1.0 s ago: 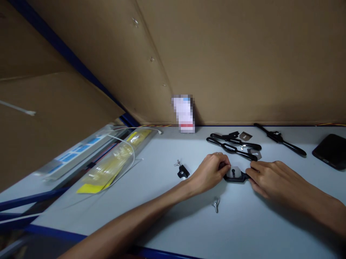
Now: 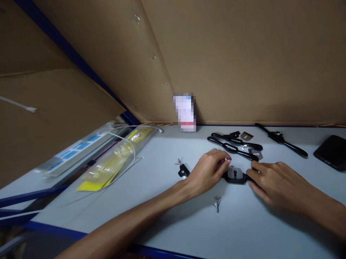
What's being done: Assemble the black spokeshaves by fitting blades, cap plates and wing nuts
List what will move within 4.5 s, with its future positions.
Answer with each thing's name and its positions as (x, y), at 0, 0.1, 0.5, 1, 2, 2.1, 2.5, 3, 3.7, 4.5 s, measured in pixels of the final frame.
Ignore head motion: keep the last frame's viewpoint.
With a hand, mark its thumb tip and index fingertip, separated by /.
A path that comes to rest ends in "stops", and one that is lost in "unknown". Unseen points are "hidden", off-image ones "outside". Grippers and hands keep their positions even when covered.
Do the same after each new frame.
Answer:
black cap plate: (183, 170) (183, 170) (183, 170) (183, 175) (235, 165) (234, 166) (229, 173) (223, 174) stops
silver wing nut: (217, 204) (217, 204) (217, 204) (217, 204) (217, 204) (217, 204) (217, 204) (217, 204) (217, 205) (233, 200)
left hand: (228, 160)/(231, 163) (223, 151)/(226, 154) (174, 159)/(185, 160) (181, 173)/(182, 174) (220, 157)/(217, 161) (214, 151)/(211, 155) (216, 154)/(213, 158) (214, 153)/(213, 157) (217, 155)/(215, 159) (217, 163)/(220, 166)
right hand: (254, 177)/(255, 181) (253, 177)/(253, 178) (257, 172)/(252, 168) (256, 170)/(251, 168) (245, 164)/(245, 170) (245, 165)/(246, 171) (239, 167)/(239, 175) (243, 165)/(242, 172) (222, 205)/(223, 212) (230, 200)/(231, 203)

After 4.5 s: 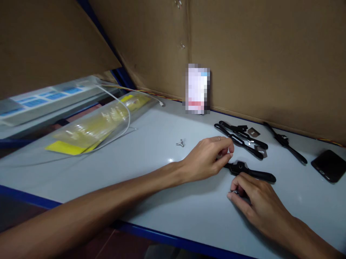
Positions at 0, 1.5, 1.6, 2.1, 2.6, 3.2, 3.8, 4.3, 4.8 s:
black spokeshave body: (240, 170) (239, 169) (239, 169) (239, 169) (243, 174) stops
silver wing nut: (235, 192) hidden hidden hidden hidden (244, 166) (245, 169) stops
left hand: (229, 154)/(230, 157) (226, 168)/(227, 167) (225, 166)/(227, 169) (228, 168)/(228, 168) (230, 171)/(229, 168) (232, 172)/(229, 171) (232, 175)/(230, 172) (233, 174)/(230, 173) (235, 173)/(230, 174)
right hand: (232, 191)/(233, 194) (244, 159)/(239, 164) (243, 159)/(239, 164) (242, 160)/(237, 165) (242, 167)/(240, 170) (247, 163)/(251, 172) (248, 165)/(245, 164) (244, 167)/(243, 172) (250, 168)/(252, 181)

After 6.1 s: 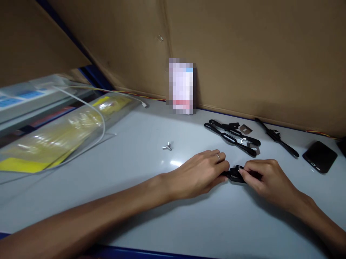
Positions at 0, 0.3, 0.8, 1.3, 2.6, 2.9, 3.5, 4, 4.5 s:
left hand: (227, 177)/(225, 174) (226, 176)/(226, 173) (226, 177)/(226, 173) (227, 177)/(226, 173) (226, 176)/(227, 173) (225, 175)/(228, 173) (222, 175)/(230, 168) (223, 172)/(227, 170) (223, 173)/(231, 167)
right hand: (242, 170)/(253, 185) (241, 169)/(238, 178) (243, 173)/(241, 168) (239, 175)/(240, 185) (240, 171)/(241, 185) (242, 166)/(240, 174) (253, 177)/(246, 172) (250, 177)/(241, 172) (248, 177)/(240, 175)

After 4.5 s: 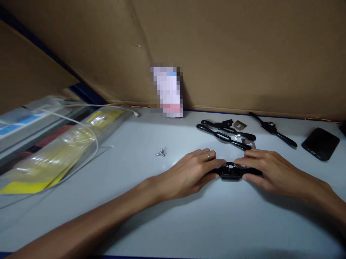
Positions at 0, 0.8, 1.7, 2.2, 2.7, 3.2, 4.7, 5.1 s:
left hand: (217, 173)/(225, 166) (218, 171)/(220, 171) (217, 172)/(220, 172) (217, 171)/(219, 172) (218, 172)/(219, 173) (217, 172)/(218, 173) (217, 174)/(224, 167) (217, 174)/(224, 167)
right hand: (244, 173)/(236, 172) (244, 172)/(238, 170) (245, 172)/(239, 172) (245, 173)/(242, 173) (244, 173)/(238, 171) (243, 173)/(235, 170) (247, 173)/(237, 165) (245, 172)/(235, 169)

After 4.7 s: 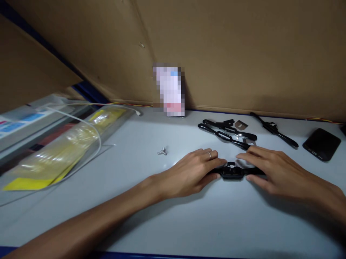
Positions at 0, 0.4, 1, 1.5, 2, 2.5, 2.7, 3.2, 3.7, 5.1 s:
black spokeshave body: (232, 173) (231, 173) (229, 174) (226, 176) (233, 180) (294, 164) (282, 144) (276, 139) stops
black cap plate: (232, 169) (232, 169) (230, 170) (227, 173) (233, 177) hidden hidden hidden (278, 138) (278, 138)
silver wing nut: (232, 166) (232, 166) (231, 167) hidden hidden hidden hidden hidden (279, 135) (279, 135)
black spokeshave body: (224, 137) (224, 137) (224, 137) (224, 137) (224, 137) (224, 137) (224, 137) (225, 135) (210, 141) (201, 150)
black spokeshave body: (230, 130) (230, 130) (230, 130) (230, 130) (230, 130) (230, 130) (230, 130) (231, 128) (218, 137) (213, 139)
left hand: (218, 173)/(226, 166) (219, 173)/(226, 167) (220, 174)/(221, 169) (219, 175)/(219, 173) (223, 177)/(222, 174) (222, 169)/(222, 174) (221, 169)/(222, 174) (222, 173)/(222, 172) (221, 168)/(225, 168) (209, 141)/(215, 132)
right hand: (249, 172)/(238, 165) (246, 171)/(237, 168) (234, 166)/(240, 172) (231, 164)/(234, 171) (240, 170)/(245, 178) (295, 155)/(300, 163) (287, 136)/(287, 145) (245, 146)/(243, 136) (231, 172)/(225, 148) (240, 152)/(232, 137)

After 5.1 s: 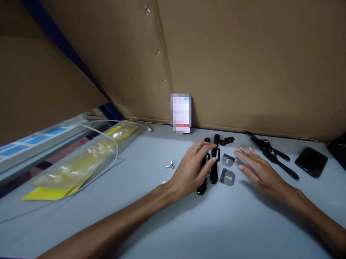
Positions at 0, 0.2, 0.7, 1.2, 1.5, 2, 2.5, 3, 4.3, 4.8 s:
black spokeshave body: (204, 165) (203, 163) (203, 157) (203, 157) (203, 157) (203, 157) (203, 157) (191, 149) hidden (201, 148)
black spokeshave body: (215, 155) (213, 154) (213, 154) (213, 154) (213, 154) (213, 154) (240, 144) (238, 156) (237, 166) (238, 165)
slotted steel blade: (228, 177) (228, 177) (225, 185) (226, 185) (222, 177) (215, 165) (203, 161) (205, 169) stops
left hand: (213, 157)/(218, 149) (208, 154)/(213, 149) (224, 187)/(231, 175) (228, 195)/(229, 179) (228, 193)/(227, 180) (228, 189)/(229, 174) (214, 177)/(216, 166) (182, 140)/(183, 146) (220, 141)/(223, 136) (201, 175)/(213, 167)
right hand: (239, 167)/(232, 153) (235, 177)/(228, 163) (235, 178)/(224, 168) (242, 164)/(235, 164) (225, 144)/(218, 146) (221, 136)/(222, 139) (248, 153)/(252, 157) (248, 164)/(249, 164) (250, 170)/(246, 174) (249, 169)/(245, 173)

